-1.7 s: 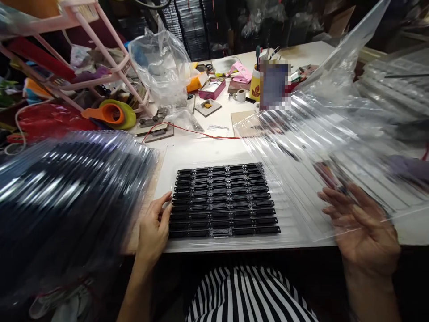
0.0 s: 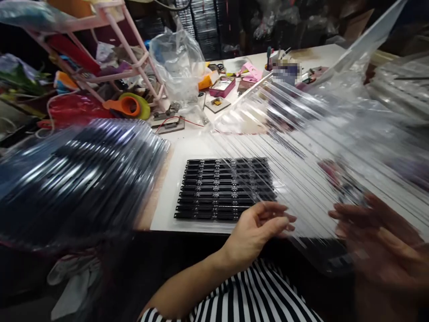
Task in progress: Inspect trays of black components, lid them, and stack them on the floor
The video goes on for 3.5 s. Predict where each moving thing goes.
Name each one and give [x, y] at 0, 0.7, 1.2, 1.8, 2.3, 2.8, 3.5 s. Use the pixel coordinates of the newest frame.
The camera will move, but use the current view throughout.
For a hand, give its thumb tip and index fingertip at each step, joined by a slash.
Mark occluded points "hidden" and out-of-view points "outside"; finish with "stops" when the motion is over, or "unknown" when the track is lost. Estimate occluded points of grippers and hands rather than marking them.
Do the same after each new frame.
clear ribbed plastic lid: [315, 165] [252, 187] [238, 190] [232, 190] [229, 189] [231, 220] [221, 171]
clear tray of black components: [229, 190] [229, 190] [229, 190] [229, 190] [229, 190] [229, 222] [220, 175]
left hand: [288, 219]/[286, 211] [166, 193]/[167, 183] [181, 194]/[182, 180] [196, 190]/[190, 172] [193, 195]/[188, 176] [171, 225]/[183, 206] [151, 167]/[159, 162]
right hand: [373, 225]/[366, 198] [320, 188]/[325, 162] [277, 180]/[290, 163] [255, 190]/[255, 166] [251, 193]/[243, 178] [309, 218]/[288, 199] [313, 174]/[300, 167]

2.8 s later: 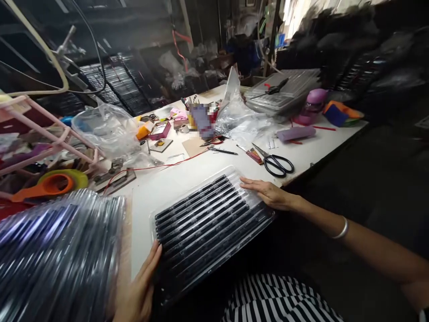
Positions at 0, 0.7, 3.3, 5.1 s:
clear ribbed plastic lid: [209, 228] [180, 193] [319, 221] hidden
clear tray of black components: [208, 231] [180, 196] [318, 223] hidden
left hand: [156, 276]/[161, 245] [110, 225]/[118, 218] [314, 226]/[296, 221] outside
right hand: [256, 191]/[239, 186] [235, 162]/[232, 162] [348, 199]/[347, 197] [255, 194]/[245, 187]

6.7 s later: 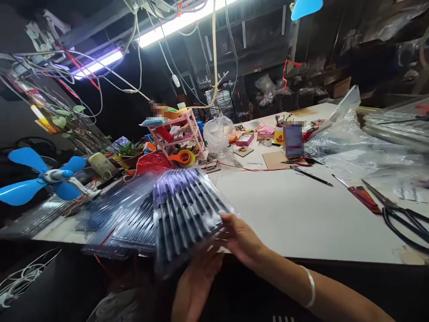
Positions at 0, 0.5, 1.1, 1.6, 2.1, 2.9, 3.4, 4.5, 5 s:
clear tray of black components: [188, 215] [277, 224] [278, 223] [282, 216] [278, 217] [275, 223] [277, 222] [275, 218] [275, 218]
clear ribbed plastic lid: [188, 212] [277, 221] [278, 217] [225, 177] [196, 186] [204, 178] stops
small black ridged component: hidden hidden hidden hidden hidden hidden hidden [293, 224] [313, 228]
right hand: [221, 215]/[218, 224] [306, 195]/[309, 204] [328, 219]/[323, 204] [359, 208]/[344, 192] [336, 218]/[326, 206] [338, 213]/[328, 204] [318, 200]/[311, 197] [311, 226]/[310, 232] [334, 231]/[336, 238]

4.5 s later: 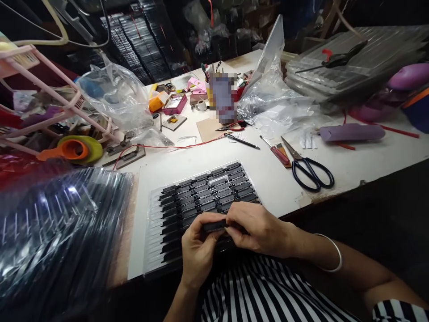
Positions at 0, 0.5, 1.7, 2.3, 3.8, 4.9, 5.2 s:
red-handled metal file: [275, 151] [275, 151] [409, 190] [308, 186] [236, 204] [282, 246] [318, 175]
small black ridged component: [214, 225] [235, 221] [292, 198] [280, 197] hidden hidden hidden
small black ridged component: hidden hidden hidden hidden [224, 210] [264, 237] [283, 206]
left hand: [223, 228]/[222, 223] [241, 228]/[240, 216] [298, 201]/[306, 192] [288, 203]/[292, 182] [215, 212]/[220, 209] [273, 249]/[272, 234] [297, 215]/[294, 193]
right hand: [231, 224]/[230, 233] [252, 220]/[254, 228] [367, 192]/[347, 183] [300, 197]/[288, 188] [236, 208]/[228, 201] [278, 235]/[283, 243] [311, 195]/[299, 183]

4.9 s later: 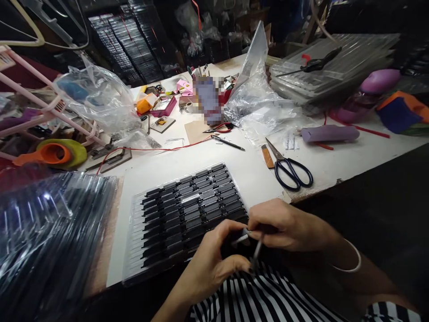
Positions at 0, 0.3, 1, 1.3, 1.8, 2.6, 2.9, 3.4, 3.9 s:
red-handled metal file: [258, 246] [292, 176] [282, 195] [313, 175] [268, 173] [253, 177] [184, 201] [187, 202] [188, 200]
small black ridged component: [239, 238] [261, 207] [265, 196] [243, 199] [178, 202] hidden hidden hidden hidden
left hand: [248, 250]/[247, 235] [273, 216]/[271, 194] [268, 198]/[276, 197] [246, 201]/[249, 184] [177, 202]/[177, 197] [156, 200]/[164, 198] [154, 196]/[162, 195] [157, 202]/[161, 200] [164, 199]/[168, 197]
right hand: [253, 236]/[256, 243] [282, 196]/[272, 185] [290, 200]/[279, 196] [281, 187]/[276, 178] [251, 182]/[251, 167] [245, 179]/[238, 175] [187, 201]/[183, 199] [191, 197]/[194, 201] [194, 197]/[195, 200]

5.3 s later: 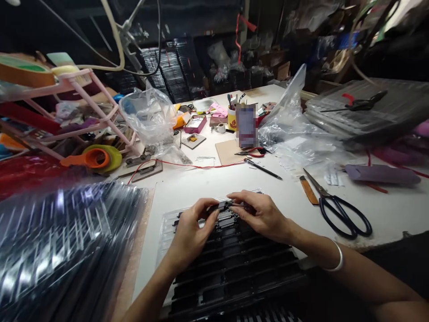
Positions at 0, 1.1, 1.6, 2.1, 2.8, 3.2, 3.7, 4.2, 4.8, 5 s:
red-handled metal file: [236, 205] [225, 217] [198, 175] [197, 174] [251, 187] hidden hidden hidden hidden hidden
small black ridged component: [220, 207] [214, 217] [188, 197] [186, 198] [205, 218] hidden hidden hidden hidden hidden
small black ridged component: hidden hidden hidden hidden hidden hidden hidden [203, 204] [186, 192] [190, 194]
left hand: [217, 211]/[219, 203] [214, 216]/[219, 212] [197, 196]/[197, 191] [194, 195]/[195, 190] [204, 220]/[207, 217] [201, 222]/[203, 217] [205, 213]/[209, 214] [201, 206]/[204, 205] [194, 193]/[193, 182] [198, 195]/[197, 187]
right hand: [233, 209]/[227, 201] [226, 220]/[219, 218] [184, 182]/[188, 183] [184, 182]/[190, 182] [239, 196]/[239, 198] [238, 219]/[241, 222] [236, 220]/[238, 225] [234, 220]/[238, 227] [234, 220]/[234, 226] [227, 213]/[222, 213]

